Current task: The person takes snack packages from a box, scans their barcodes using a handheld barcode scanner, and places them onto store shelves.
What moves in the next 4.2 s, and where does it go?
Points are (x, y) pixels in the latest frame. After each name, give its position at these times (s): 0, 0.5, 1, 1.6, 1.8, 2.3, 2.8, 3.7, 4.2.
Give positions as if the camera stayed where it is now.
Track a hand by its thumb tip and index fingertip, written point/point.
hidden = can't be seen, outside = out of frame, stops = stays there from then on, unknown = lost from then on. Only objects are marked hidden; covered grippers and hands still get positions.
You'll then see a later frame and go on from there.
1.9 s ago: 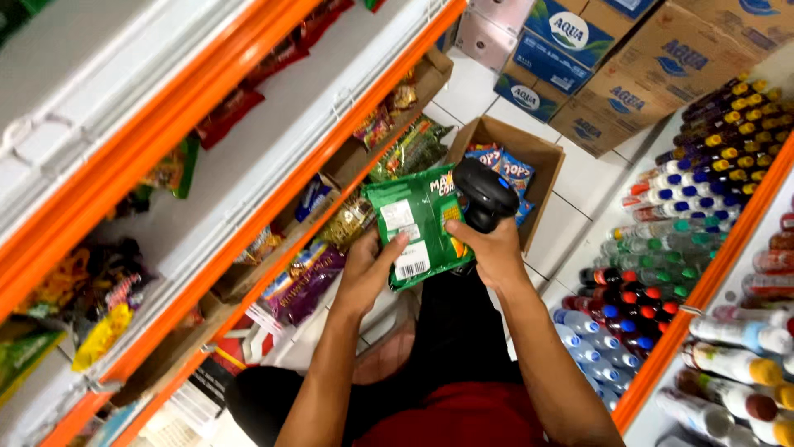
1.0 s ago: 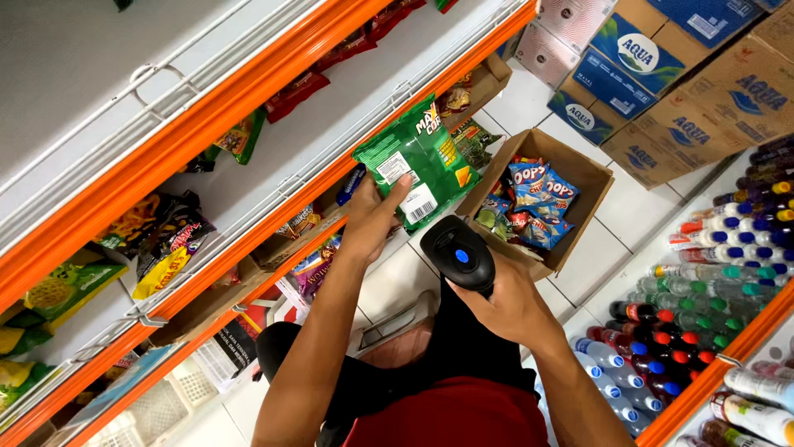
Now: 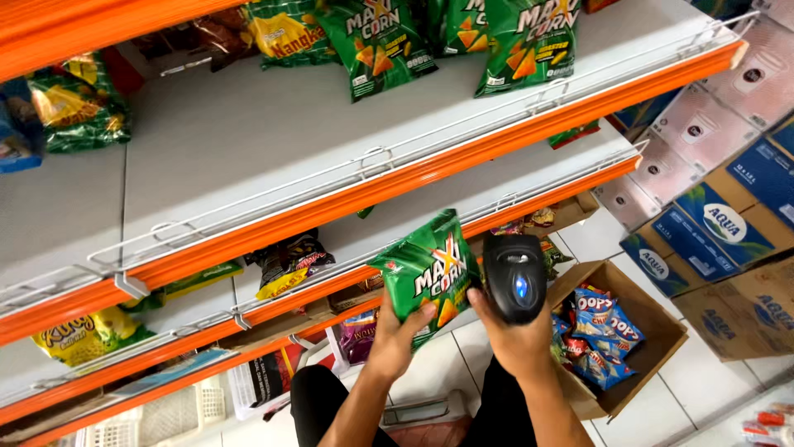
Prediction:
black handheld barcode scanner: (515, 278) (514, 232) (477, 102) (402, 92) (389, 82) (386, 77) (371, 93) (563, 319) (561, 324)
green Maxi Corn snack bag: (428, 274) (425, 230) (393, 85) (371, 76) (363, 69) (366, 64) (379, 51) hidden hidden
left hand: (434, 306)/(412, 270) (408, 257)/(403, 239) (375, 121)/(369, 113) (364, 93)/(345, 96) (330, 83)/(331, 81) (338, 100)/(337, 95) (346, 91)/(342, 85) (533, 308)/(537, 306) (565, 342)/(565, 337)
right hand: (473, 294)/(483, 276) (473, 259)/(484, 243) (445, 131)/(473, 99) (421, 123)/(425, 92) (411, 116)/(419, 92) (406, 109)/(415, 89) (382, 126)/(397, 110) (542, 325)/(551, 320) (547, 333)/(556, 339)

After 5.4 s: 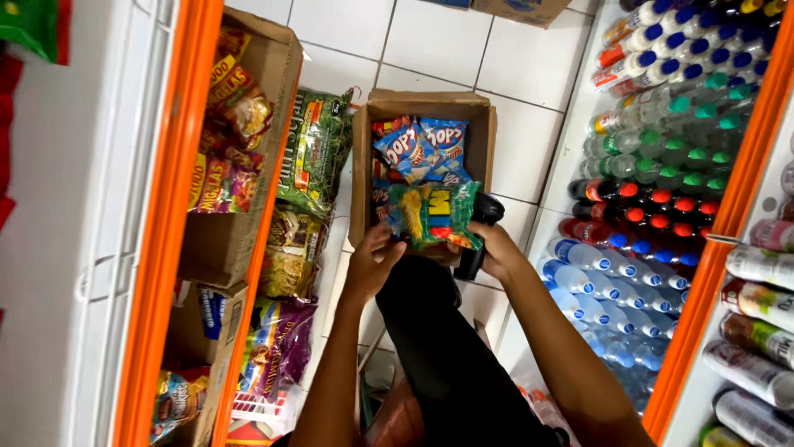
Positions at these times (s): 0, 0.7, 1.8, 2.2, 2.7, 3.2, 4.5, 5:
black handheld barcode scanner: (483, 221) (454, 242) (436, 379) (393, 362) (408, 367) outside (399, 414) (384, 407)
green and yellow Miko snack bag: (433, 216) (360, 299) outside outside outside outside outside outside
left hand: (404, 244)/(387, 223) (332, 327)/(300, 284) outside outside outside outside outside/(326, 427) outside/(285, 431)
right hand: (466, 222)/(452, 222) (414, 284)/(419, 227) (401, 435)/(386, 384) (387, 417)/(375, 369) (378, 416)/(394, 381) outside outside/(382, 431) outside/(374, 423)

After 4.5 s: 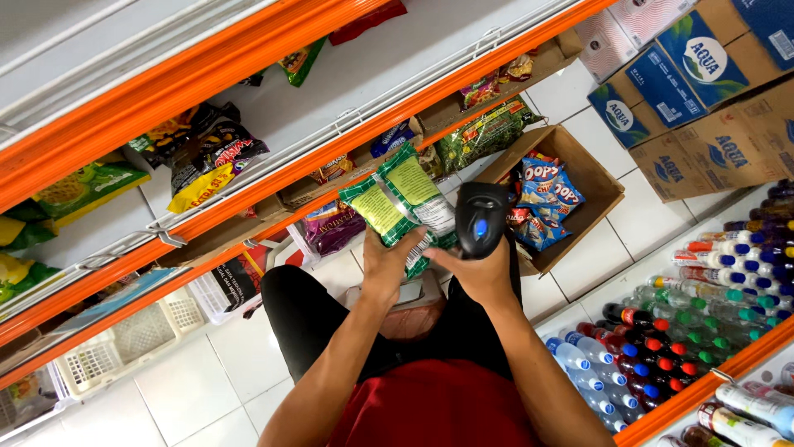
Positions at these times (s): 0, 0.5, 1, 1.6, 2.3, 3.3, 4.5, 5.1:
black handheld barcode scanner: (481, 219) (473, 211) (473, 210) (469, 212) (456, 252) (448, 258) (479, 207) (449, 180)
green and yellow Miko snack bag: (401, 206) (404, 220) (408, 217) (406, 217) (397, 187) (385, 182) (382, 192) (365, 196)
left hand: (422, 231)/(403, 208) (416, 239)/(368, 194) (419, 234)/(398, 194) (424, 235)/(400, 199) (410, 199)/(377, 168) (399, 199)/(370, 168) (370, 219)/(377, 187) (373, 235)/(353, 195)
right hand: (428, 253)/(453, 226) (437, 247)/(451, 219) (432, 247)/(459, 210) (433, 234)/(454, 217) (449, 285)/(454, 262) (445, 293)/(455, 278) (446, 234)/(446, 201) (404, 209)/(416, 173)

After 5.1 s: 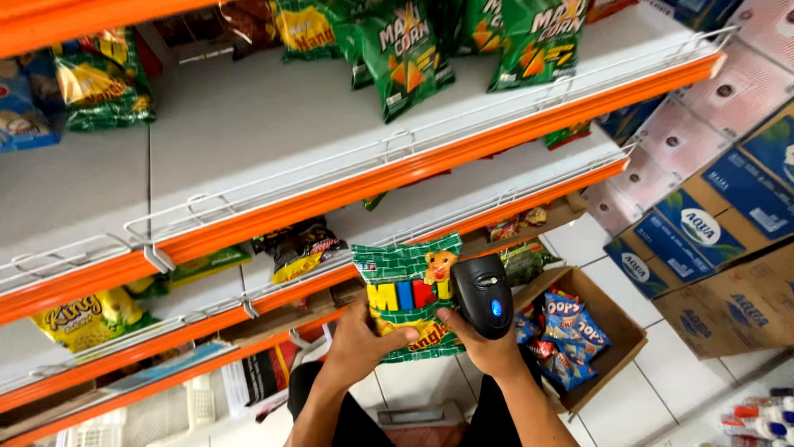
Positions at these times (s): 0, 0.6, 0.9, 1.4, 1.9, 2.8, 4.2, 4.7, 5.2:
black handheld barcode scanner: (484, 296) (472, 246) (384, 195) (273, 66) (260, 77) (498, 330) (609, 433) (627, 333) (497, 265)
green and yellow Miko snack bag: (411, 298) (346, 244) (287, 139) (231, 48) (271, 23) (199, 9) stops
blue Oops snack bag: (568, 369) hidden hidden hidden hidden hidden (596, 341) (576, 310) (389, 273)
left hand: (414, 331)/(401, 296) (349, 273)/(333, 246) (284, 181)/(245, 139) (229, 70)/(210, 51) (253, 46)/(225, 28) (450, 315)/(453, 313) (551, 364)/(553, 357) (512, 343)/(519, 341) (385, 299)/(392, 289)
right hand: (443, 314)/(456, 285) (438, 269)/(437, 233) (358, 235)/(362, 196) (262, 111)/(266, 58) (269, 118)/(292, 105) (474, 340)/(477, 331) (590, 417)/(594, 414) (576, 321)/(612, 313) (450, 282)/(467, 267)

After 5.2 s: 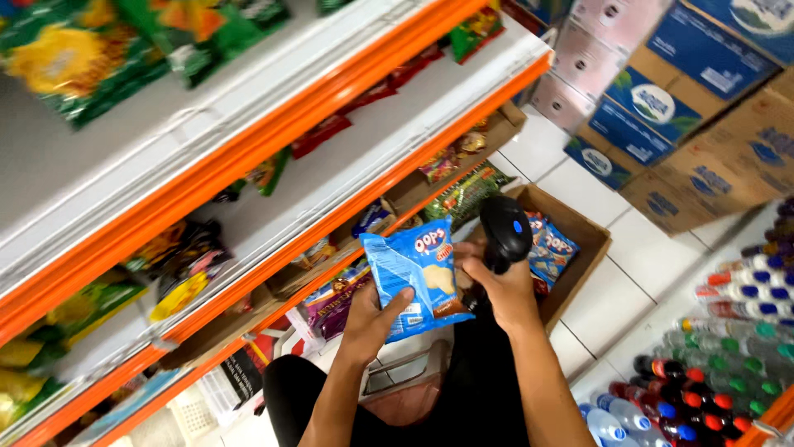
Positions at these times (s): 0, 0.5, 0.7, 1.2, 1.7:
black handheld barcode scanner: (505, 231) (405, 249) (385, 238) (413, 281) (390, 342)
blue Oops snack bag: (417, 278) (339, 296) (327, 294) (302, 282) (301, 282)
left hand: (414, 293)/(415, 280) (328, 317)/(334, 296) (317, 319)/(329, 302) (302, 308)/(308, 295) (301, 306)/(305, 294)
right hand: (467, 259)/(477, 239) (381, 303)/(383, 254) (370, 295)/(367, 252) (410, 310)/(406, 291) (387, 382)/(393, 364)

